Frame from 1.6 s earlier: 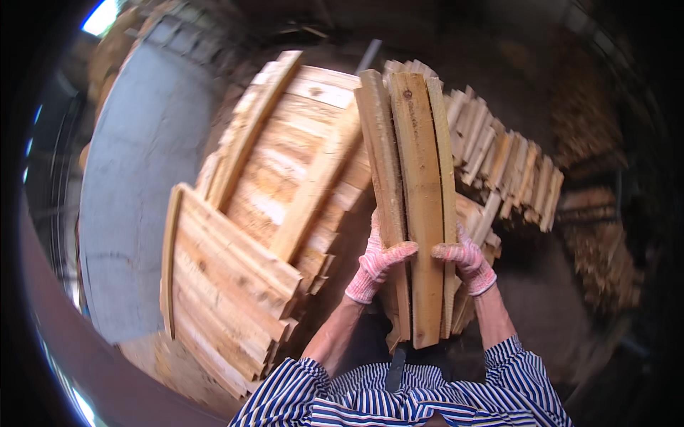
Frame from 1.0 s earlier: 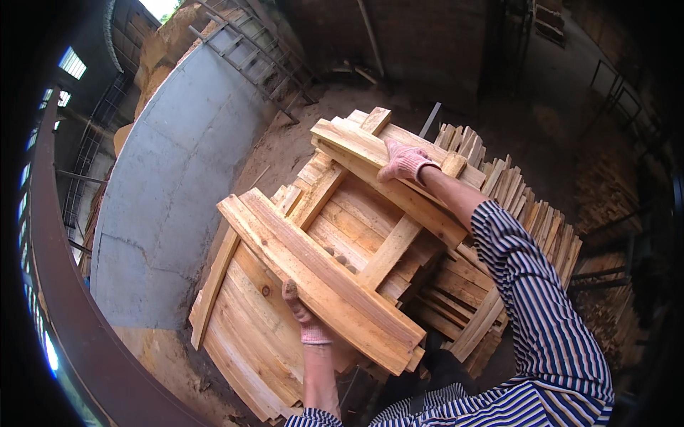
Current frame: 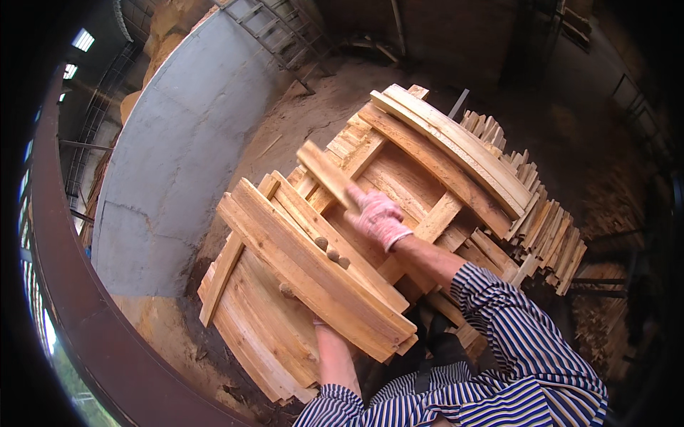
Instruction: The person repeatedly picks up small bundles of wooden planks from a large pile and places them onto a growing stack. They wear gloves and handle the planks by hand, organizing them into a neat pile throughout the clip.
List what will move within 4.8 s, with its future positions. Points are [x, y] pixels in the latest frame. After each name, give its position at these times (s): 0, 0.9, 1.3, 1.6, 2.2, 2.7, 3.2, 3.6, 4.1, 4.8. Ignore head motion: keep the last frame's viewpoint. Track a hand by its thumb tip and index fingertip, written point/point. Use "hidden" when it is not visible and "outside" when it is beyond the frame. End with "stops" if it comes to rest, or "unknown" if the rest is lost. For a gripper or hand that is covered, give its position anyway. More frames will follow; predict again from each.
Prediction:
bundle of wide wooden planks: [315, 269] [326, 265] [322, 266] [326, 270] [328, 266] [352, 251] [353, 236] [365, 214] stops
left hand: [299, 268]/[328, 238] [304, 265]/[333, 237] [300, 269]/[328, 240] [301, 273]/[328, 244] [296, 267]/[329, 235] [326, 251]/[338, 222] [323, 235]/[335, 214] [371, 215]/[341, 196] [364, 215]/[336, 196] [609, 345]/[623, 321]
right hand: [352, 210]/[354, 188] [414, 137]/[428, 128] [390, 165]/[379, 146] [366, 170]/[372, 161] [340, 199]/[353, 174] [362, 226]/[361, 194] [338, 258]/[340, 208] [385, 180]/[388, 154] [449, 162]/[436, 147] [471, 373]/[471, 372]

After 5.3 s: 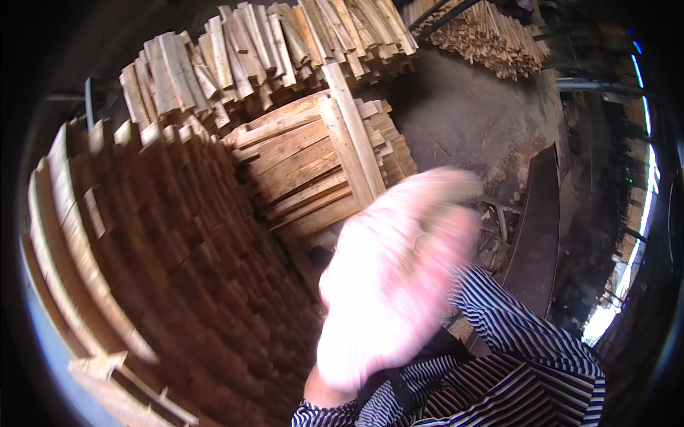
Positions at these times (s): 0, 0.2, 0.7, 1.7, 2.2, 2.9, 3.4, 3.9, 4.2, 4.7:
bundle of long pale wooden planks: [351, 144] [351, 144] [352, 153] [164, 287] hidden outside outside [160, 422] outside outside
left hand: [458, 224]/[445, 180] [367, 207]/[360, 205] [352, 200]/[348, 198] [392, 313]/[331, 292] outside outside unknown
right hand: [382, 217]/[384, 213] [381, 191]/[396, 179] [349, 190]/[367, 176] [388, 300]/[381, 208] unknown

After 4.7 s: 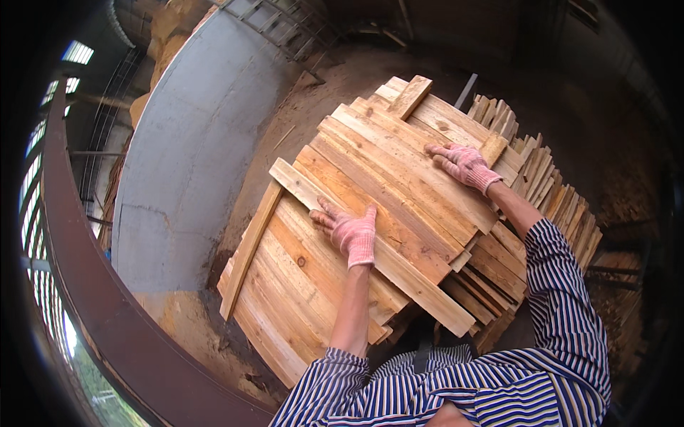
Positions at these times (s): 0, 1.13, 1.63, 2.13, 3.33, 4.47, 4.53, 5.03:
bundle of long pale wooden planks: [369, 246] [250, 248] [251, 233] [275, 210] hidden hidden hidden [262, 222]
bundle of narrow tan wooden planks: [476, 297] [476, 297] [476, 297] [476, 297] [459, 298] [470, 323] [471, 320] [484, 319]
left hand: [371, 209]/[315, 202] [247, 277]/[244, 282] [237, 286]/[222, 267] [255, 270]/[232, 247] [427, 292]/[434, 298] [462, 302]/[463, 312] [460, 296]/[465, 308] [487, 322]/[480, 312]
right hand: [432, 161]/[427, 146] [273, 232]/[245, 238] [250, 237]/[244, 244] [348, 354]/[352, 339] [497, 308]/[493, 320] [475, 307]/[470, 310] [476, 301]/[468, 305] [487, 329]/[488, 312]

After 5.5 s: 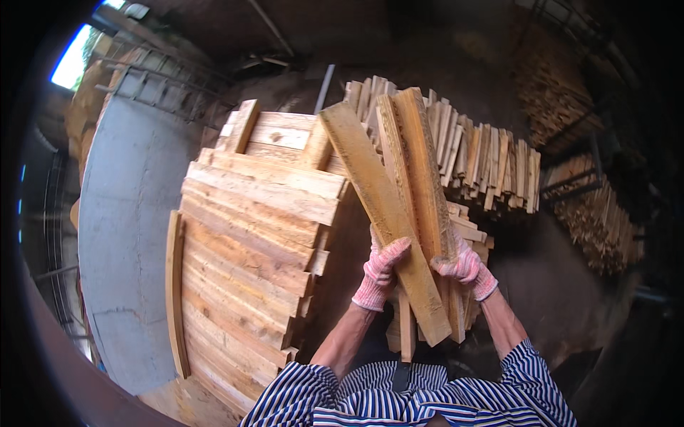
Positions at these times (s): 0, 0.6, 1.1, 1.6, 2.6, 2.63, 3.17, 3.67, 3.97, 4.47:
bundle of narrow tan wooden planks: [406, 213] [271, 242] [253, 233] [252, 224] [265, 151] [268, 150] [277, 157] [319, 152] hidden hidden
small bundle of flat wooden planks: [428, 259] [428, 259] [428, 259] [428, 259] [428, 259] [428, 259] [428, 259] [428, 259] [428, 259] [417, 267]
left hand: [402, 244]/[391, 220] [245, 271]/[244, 255] [236, 255]/[238, 239] [237, 232]/[244, 215] [264, 175]/[238, 166] [264, 175]/[238, 166] [299, 138]/[288, 123] [422, 220]/[413, 199] [406, 255]/[411, 269] [400, 250]/[404, 256]
right hand: [430, 265]/[435, 216] [283, 208]/[278, 164] [253, 201]/[255, 164] [259, 160]/[249, 130] [266, 143]/[265, 132] [266, 143]/[266, 133] [398, 149]/[393, 131] [408, 225]/[419, 231] [455, 265]/[470, 268] [458, 274]/[469, 280]

